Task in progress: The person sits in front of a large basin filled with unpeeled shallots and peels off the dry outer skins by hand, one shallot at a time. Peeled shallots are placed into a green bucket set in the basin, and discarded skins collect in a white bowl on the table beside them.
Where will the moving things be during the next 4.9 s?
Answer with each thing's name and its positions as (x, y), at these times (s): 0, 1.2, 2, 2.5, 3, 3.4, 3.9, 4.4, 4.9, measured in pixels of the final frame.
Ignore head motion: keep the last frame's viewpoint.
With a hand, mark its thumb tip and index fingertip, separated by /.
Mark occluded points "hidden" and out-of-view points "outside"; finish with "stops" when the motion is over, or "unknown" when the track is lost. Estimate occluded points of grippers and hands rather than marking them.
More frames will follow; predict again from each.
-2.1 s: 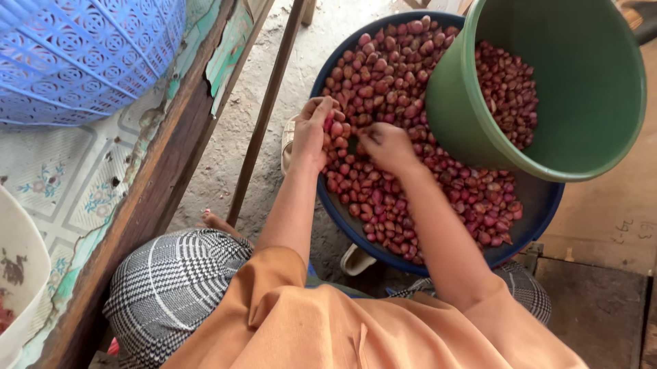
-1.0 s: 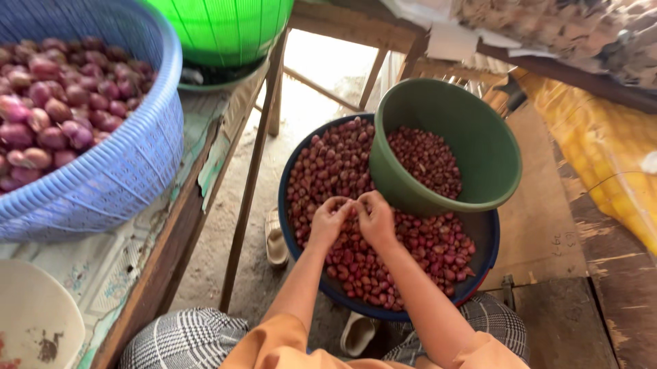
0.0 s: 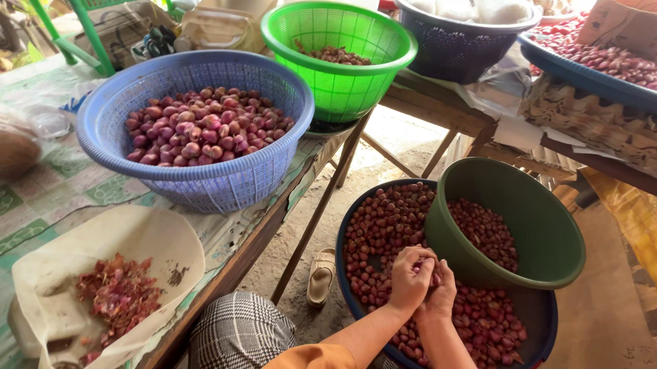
handful of shallots: (429, 272) (436, 268) (449, 274) (548, 289) hidden hidden hidden hidden hidden
left hand: (429, 259)/(430, 258) (421, 254)/(425, 238) (440, 274)/(439, 250) (468, 294)/(471, 266) (445, 260)/(455, 249) (413, 247)/(416, 244) (396, 267)/(400, 260) (403, 286)/(406, 272) (418, 278)/(415, 282)
right hand: (445, 263)/(430, 258) (460, 263)/(451, 268) (482, 267)/(466, 266) (597, 276)/(574, 277) unknown

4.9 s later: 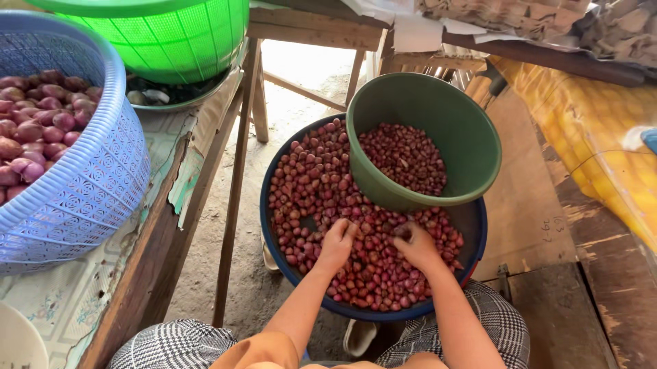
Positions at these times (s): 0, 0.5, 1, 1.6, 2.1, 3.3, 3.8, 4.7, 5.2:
left hand: (357, 226)/(355, 231) (360, 232)/(375, 233) (339, 214)/(343, 233) (327, 217)/(335, 210) (327, 259)/(327, 248) (310, 222)/(311, 220) (320, 245)/(321, 236) (317, 271)/(318, 269) (317, 240)/(319, 238)
right hand: (391, 237)/(395, 232) (409, 222)/(386, 221) (401, 240)/(396, 231) (370, 252)/(368, 247) (386, 241)/(386, 241) (373, 218)/(376, 224) (375, 219)/(373, 228) (352, 249)/(351, 241) (341, 274)/(335, 264)

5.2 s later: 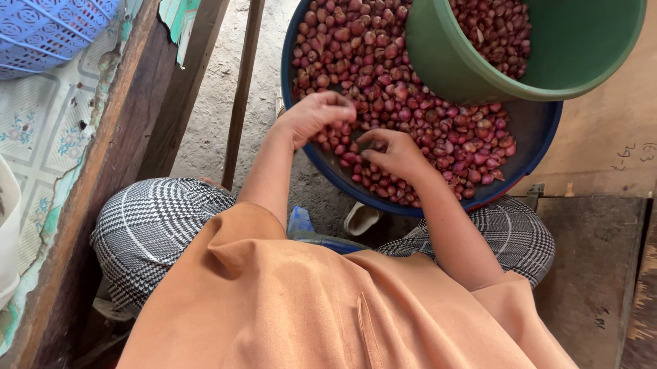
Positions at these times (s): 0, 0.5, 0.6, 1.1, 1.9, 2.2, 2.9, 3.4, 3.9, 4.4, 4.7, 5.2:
handful of shallots: hidden (331, 96) (348, 99) (381, 96) hidden hidden hidden hidden hidden hidden hidden hidden
handful of shallots: hidden (387, 132) (394, 119) (391, 98) hidden hidden hidden hidden hidden hidden hidden hidden
left hand: (346, 113)/(348, 111) (316, 68)/(348, 66) (326, 65)/(360, 56) (341, 70)/(373, 51) outside (326, 25)/(323, 9) (339, 129)/(341, 120) (308, 85)/(316, 84) (334, 118)/(338, 113) (325, 129)/(328, 128) (332, 90)/(330, 110) (340, 118)/(335, 109)
right hand: (364, 156)/(359, 145) (389, 114)/(379, 120) (412, 101)/(394, 102) (443, 92)/(411, 66) outside (378, 93)/(376, 72) (361, 161)/(360, 145) (354, 119)/(344, 112) (354, 131)/(358, 116) (378, 113)/(377, 113) (360, 125)/(363, 119) (353, 152)/(355, 141)

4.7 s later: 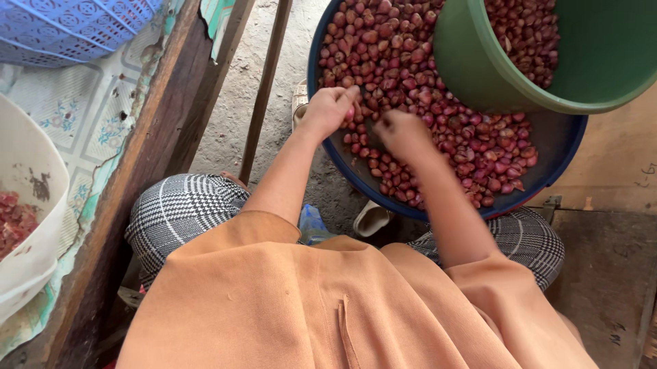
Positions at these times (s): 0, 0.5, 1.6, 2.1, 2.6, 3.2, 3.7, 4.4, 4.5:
handful of shallots: hidden hidden hidden hidden (328, 76) (326, 76) (325, 76) (372, 68) (372, 64)
left hand: (357, 91)/(353, 110) (362, 118)/(358, 109) (343, 73)/(338, 78) (352, 115)/(354, 115) (327, 40)/(333, 55) (335, 105)/(334, 104) (333, 52)/(335, 58) (338, 48)/(357, 41) (342, 48)/(361, 40)
right hand: (380, 126)/(384, 120) (372, 152)/(375, 142) (379, 117)/(380, 108) (399, 102)/(392, 99) (368, 97)/(366, 90) (363, 94)/(364, 92) (347, 78)/(350, 68) (406, 46)/(399, 36) (406, 39)/(399, 31)

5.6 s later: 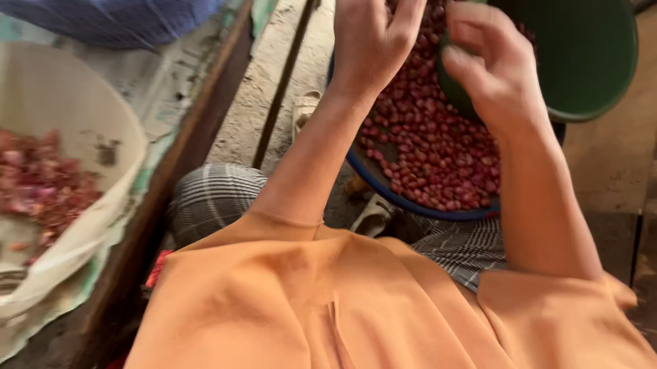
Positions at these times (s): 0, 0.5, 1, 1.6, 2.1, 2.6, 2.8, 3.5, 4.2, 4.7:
handful of shallots: hidden hidden hidden hidden hidden hidden hidden hidden (392, 126) (365, 101)
left hand: outside (397, 167)/(404, 165) (399, 159)/(406, 155) (400, 158)/(402, 157) (404, 120)/(424, 138) (400, 129)/(394, 126) (395, 135)/(397, 130) (397, 169)/(409, 156) (386, 91)/(405, 106) (364, 69)/(370, 77)
right hand: (450, 58)/(457, 23) (422, 180)/(426, 169) (424, 184)/(422, 172) (428, 171)/(432, 164) (435, 148)/(440, 138) (430, 178)/(424, 172) (425, 166)/(422, 159) (426, 110)/(432, 103) (448, 97)/(439, 88) (422, 129)/(419, 123)

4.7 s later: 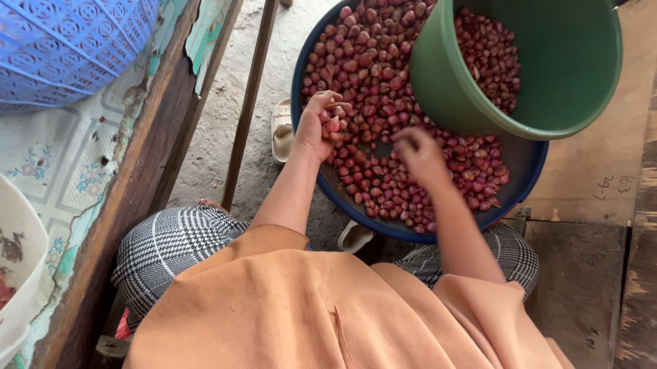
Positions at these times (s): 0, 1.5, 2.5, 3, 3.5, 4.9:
handful of shallots: (333, 123) (392, 146) (371, 61) hidden hidden hidden
left hand: (329, 90)/(336, 97) (383, 139)/(386, 129) (345, 43)/(363, 34) outside (323, 66)/(328, 73) (363, 131)/(372, 122)
right hand: (398, 145)/(394, 138) (410, 124)/(388, 130) (386, 53)/(384, 20) outside (395, 143)/(380, 120) (448, 145)/(420, 135)

